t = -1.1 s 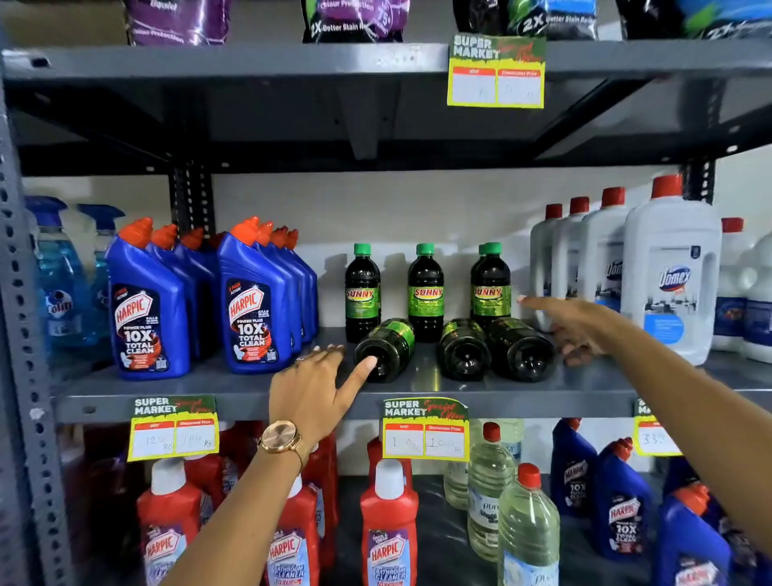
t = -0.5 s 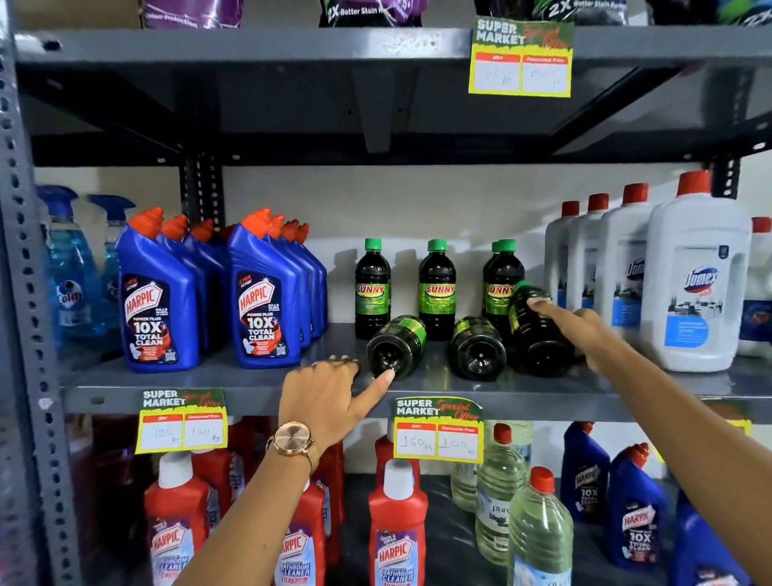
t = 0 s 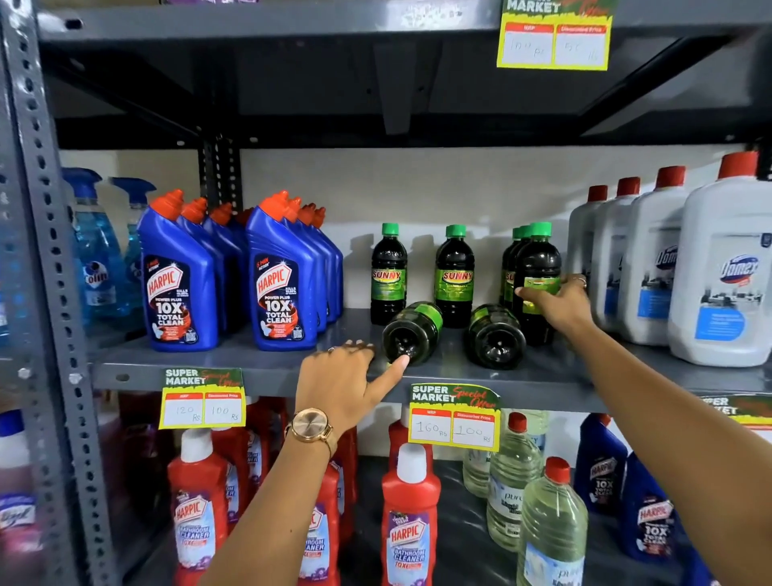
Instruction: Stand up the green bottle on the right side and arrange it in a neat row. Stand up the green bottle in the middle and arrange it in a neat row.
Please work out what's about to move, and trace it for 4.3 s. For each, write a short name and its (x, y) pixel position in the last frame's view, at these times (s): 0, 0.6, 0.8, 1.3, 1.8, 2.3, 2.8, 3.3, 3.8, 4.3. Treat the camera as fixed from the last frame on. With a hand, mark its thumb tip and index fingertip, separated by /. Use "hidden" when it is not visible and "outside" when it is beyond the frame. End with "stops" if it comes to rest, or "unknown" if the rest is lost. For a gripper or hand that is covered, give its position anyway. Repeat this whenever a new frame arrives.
dark Sunny bottle with green cap: (495, 335) (495, 335) (495, 335) (495, 335) (495, 335) (477, 285) (465, 284) stops
left hand: (407, 357)/(370, 376) (405, 356)/(373, 369) (406, 355)/(373, 368) (404, 353)/(374, 367) (404, 353)/(372, 370) (404, 356)/(369, 374) (403, 356)/(367, 373) (402, 354)/(371, 368) (402, 353)/(370, 364) (397, 374)/(377, 346)
right hand: (514, 290)/(549, 287) (523, 314)/(540, 306) (513, 314)/(558, 303) (512, 316)/(557, 308) (474, 292)/(512, 329) (451, 295)/(490, 289) (451, 300)/(469, 289) (444, 313)/(474, 300) (442, 315)/(483, 297) (450, 267)/(469, 317)

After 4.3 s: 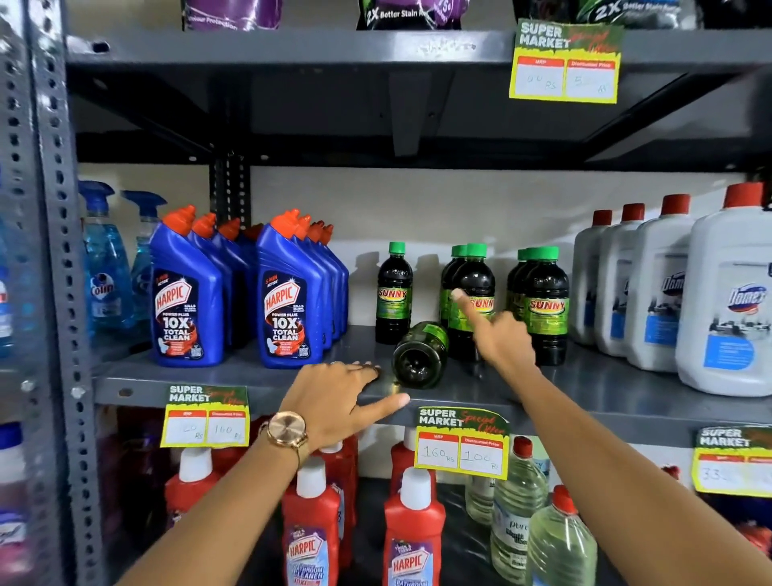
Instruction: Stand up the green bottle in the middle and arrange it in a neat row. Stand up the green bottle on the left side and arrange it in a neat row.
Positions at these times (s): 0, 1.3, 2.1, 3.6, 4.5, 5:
dark Sunny bottle with green cap: (421, 354) (396, 303) stops
left hand: (406, 397)/(384, 367) (405, 399)/(381, 362) (404, 401)/(384, 361) (415, 342)/(372, 322) stops
right hand: (459, 290)/(476, 339) (380, 329)/(409, 312) (366, 334)/(414, 312) (442, 344)/(493, 324) (441, 350)/(480, 335) (444, 349)/(493, 325)

